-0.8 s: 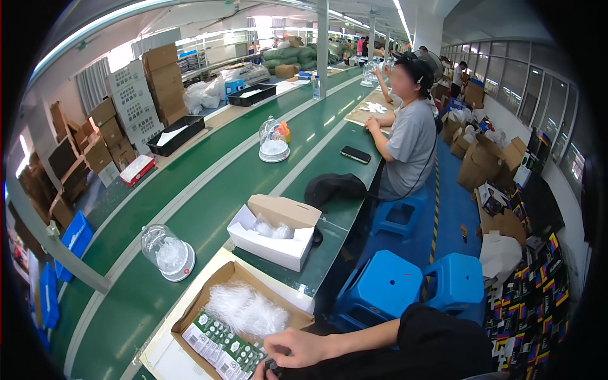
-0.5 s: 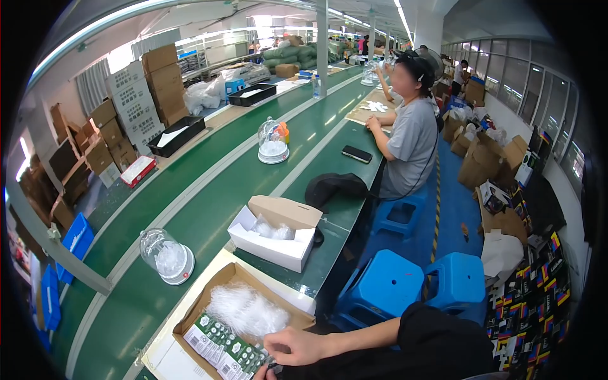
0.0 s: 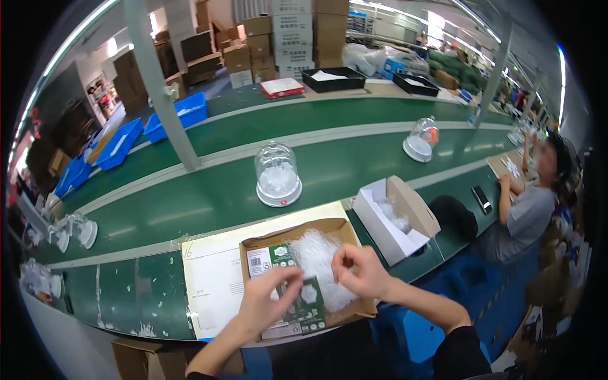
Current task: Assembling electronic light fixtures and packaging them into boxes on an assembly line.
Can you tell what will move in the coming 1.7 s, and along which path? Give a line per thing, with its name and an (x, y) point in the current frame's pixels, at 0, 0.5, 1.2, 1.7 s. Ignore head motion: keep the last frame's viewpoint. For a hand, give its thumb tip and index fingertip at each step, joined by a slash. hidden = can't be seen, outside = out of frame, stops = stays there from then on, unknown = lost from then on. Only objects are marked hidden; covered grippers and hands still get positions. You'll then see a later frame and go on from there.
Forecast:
green hang tag with clear plastic loop: (304, 296) (259, 181) (250, 164) (247, 168)
left hand: (299, 284)/(300, 272) (255, 164)/(257, 164) (248, 146)/(248, 146) (248, 150)/(249, 147)
right hand: (337, 273)/(339, 272) (277, 162)/(282, 158) (266, 147)/(270, 146) (260, 150)/(264, 151)

